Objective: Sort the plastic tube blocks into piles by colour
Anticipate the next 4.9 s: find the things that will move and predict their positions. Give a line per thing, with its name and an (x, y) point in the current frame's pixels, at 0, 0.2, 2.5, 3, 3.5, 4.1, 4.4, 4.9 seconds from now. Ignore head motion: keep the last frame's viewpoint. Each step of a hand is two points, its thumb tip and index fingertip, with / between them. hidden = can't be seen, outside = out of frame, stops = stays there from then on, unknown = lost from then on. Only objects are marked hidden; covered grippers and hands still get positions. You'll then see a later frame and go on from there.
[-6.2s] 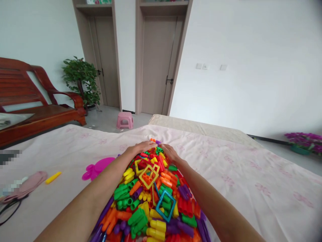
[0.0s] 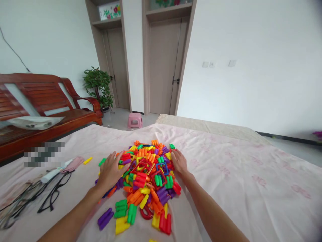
left hand: (128, 164)/(124, 153) (134, 157)/(133, 152) unknown
right hand: (171, 154)/(169, 151) (163, 154)/(160, 152) (181, 162)/(177, 158) (178, 165)/(176, 165) (173, 187)/(173, 180) (171, 175)/(172, 173) (176, 164)/(176, 166) (177, 167)/(176, 160)

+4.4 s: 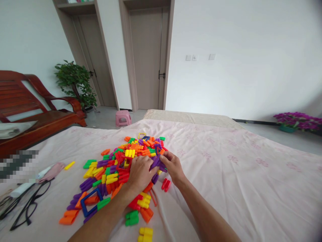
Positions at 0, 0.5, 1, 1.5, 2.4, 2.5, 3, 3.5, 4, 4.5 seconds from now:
heap of colourful plastic tube blocks: (126, 175) (128, 175) (136, 173) (137, 174) (139, 175) (139, 176) (147, 175) (148, 172) (145, 165) (140, 166)
left hand: (157, 167)/(153, 167) (97, 177)/(94, 166) (128, 169)/(131, 158) (114, 146)/(116, 144) (108, 168)/(109, 159) (100, 188)/(99, 175) (136, 173)/(136, 160) (155, 239)/(165, 216) (135, 175)/(138, 168) (122, 148)/(121, 144)
right hand: (161, 155)/(162, 157) (163, 158)/(163, 151) (162, 158)/(160, 153) (164, 158)/(162, 154) (169, 156)/(167, 153) (169, 156)/(166, 153) (170, 156)/(167, 153) (171, 156)/(168, 151) (160, 163)/(160, 152) (160, 165)/(155, 158)

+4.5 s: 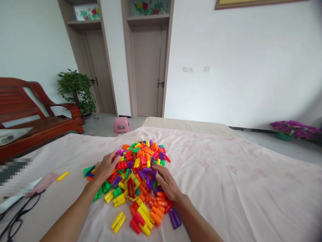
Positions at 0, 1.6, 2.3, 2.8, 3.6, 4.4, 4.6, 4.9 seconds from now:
purple tube block: hidden hidden hidden hidden hidden (175, 172) (176, 173) (184, 159)
right hand: (157, 175)/(152, 168) (161, 169)/(163, 158) (162, 150)/(161, 148) (158, 161)/(156, 156) (161, 172)/(163, 160) (175, 174)/(172, 165) (176, 180)/(172, 168) (182, 164)/(182, 156)

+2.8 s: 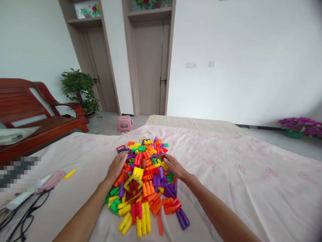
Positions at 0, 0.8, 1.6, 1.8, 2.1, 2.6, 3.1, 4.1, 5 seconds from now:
purple tube block: hidden hidden (184, 172) (184, 174) (191, 159) (203, 155) (213, 157) (217, 157) (217, 157)
purple tube block: hidden hidden hidden (172, 164) (172, 164) (172, 164) (172, 164) (178, 159) (213, 159)
left hand: (124, 155)/(128, 152) (153, 181)/(155, 167) (154, 162)/(154, 159) (125, 152)/(125, 150) (118, 159)/(119, 158) (117, 157)/(117, 156) stops
right hand: (164, 160)/(162, 155) (168, 171)/(169, 159) (182, 174)/(178, 164) (183, 180)/(178, 168) (189, 163)/(188, 155) (202, 157)/(204, 152) (212, 158)/(215, 156) (182, 161)/(180, 156) (217, 162)/(211, 157)

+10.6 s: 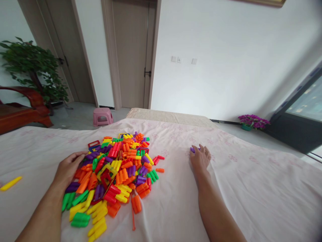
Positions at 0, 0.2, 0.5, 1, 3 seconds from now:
red single tube block: (161, 157) (161, 157) (161, 158) (177, 149) (177, 148)
red double tube block: (156, 161) (156, 161) (156, 161) (156, 161) (175, 150)
right hand: (192, 151)/(192, 147) (176, 152)/(173, 148) (163, 159)/(162, 158) (179, 151)/(178, 149) (175, 151)/(176, 145)

